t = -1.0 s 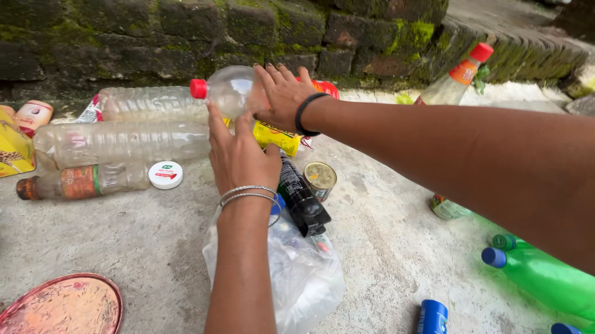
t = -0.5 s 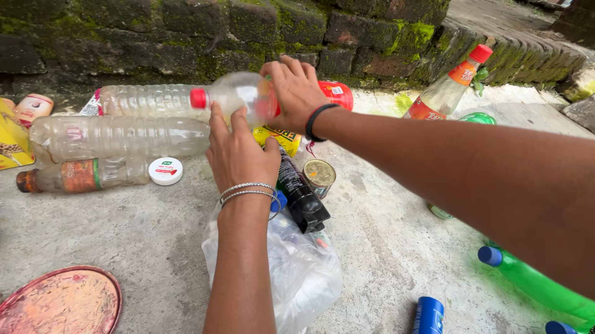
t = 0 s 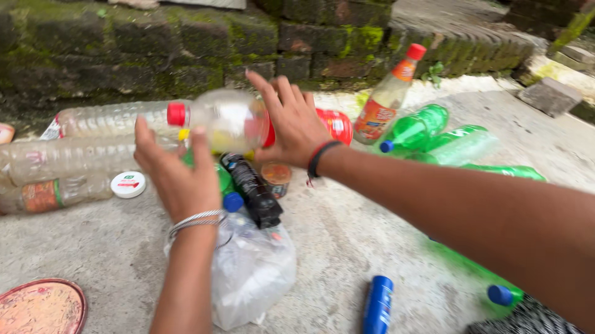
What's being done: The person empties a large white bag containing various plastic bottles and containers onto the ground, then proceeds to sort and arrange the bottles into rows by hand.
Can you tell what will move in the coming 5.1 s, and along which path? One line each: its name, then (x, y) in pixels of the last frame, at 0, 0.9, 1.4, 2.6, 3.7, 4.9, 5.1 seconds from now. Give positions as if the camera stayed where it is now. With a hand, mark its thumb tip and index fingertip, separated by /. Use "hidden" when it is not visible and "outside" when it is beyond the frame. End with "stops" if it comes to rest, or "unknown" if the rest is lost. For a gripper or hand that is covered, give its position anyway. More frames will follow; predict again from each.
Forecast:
large clear Maaza bottle with red label and cap: (264, 123) (508, 114) (536, 93) (513, 142) (533, 149) (574, 180) (574, 180)
left hand: (198, 125)/(134, 110) (414, 114)/(408, 118) (509, 81)/(480, 93) (448, 140)/(434, 136) (437, 153)/(418, 137) (293, 216)/(268, 206) (279, 242)/(257, 233)
right hand: (259, 155)/(251, 72) (491, 148)/(518, 94) (564, 89)/(557, 88) (566, 148)/(566, 134) (560, 154)/(557, 136) (436, 228)/(424, 195) (410, 253)/(393, 220)

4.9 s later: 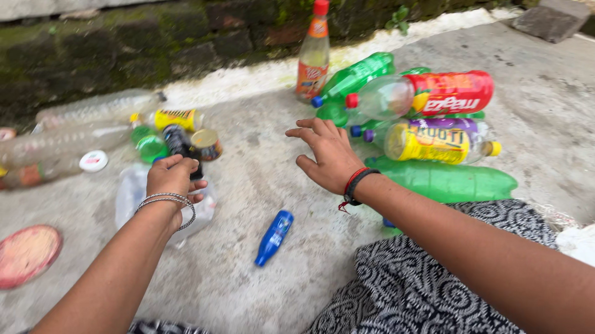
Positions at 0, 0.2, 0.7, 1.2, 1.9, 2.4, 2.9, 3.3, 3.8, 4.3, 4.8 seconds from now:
small blue plastic bottle: (274, 238) (274, 238) (274, 238) (273, 236) (306, 195) (317, 195) (166, 197) (45, 273) (5, 260) outside outside
left hand: (194, 163)/(182, 158) (182, 184)/(174, 180) (237, 213)/(235, 207) (262, 240)/(259, 227) (243, 225)/(258, 217) (254, 233)/(259, 222) (183, 212)/(164, 205) (45, 247)/(31, 271) outside outside outside
right hand: (302, 160)/(290, 133) (279, 182)/(264, 157) (278, 237)/(269, 195) (283, 245)/(270, 217) (300, 207)/(312, 191) (310, 204)/(322, 192) (203, 224)/(197, 210) (142, 276)/(135, 269) (44, 282)/(36, 268) outside outside

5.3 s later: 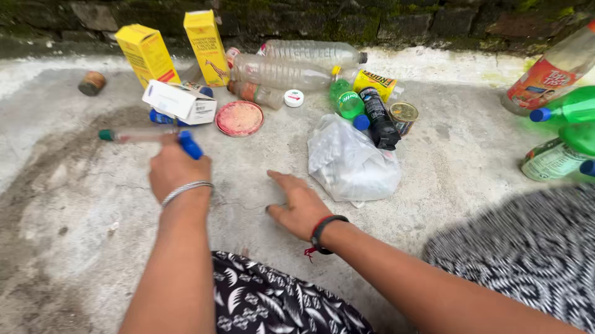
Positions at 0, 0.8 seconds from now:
small blue plastic bottle: (191, 148) (187, 174)
left hand: (203, 159)/(179, 145) (204, 171)/(174, 168)
right hand: (273, 211)/(272, 172) (276, 231)/(276, 193)

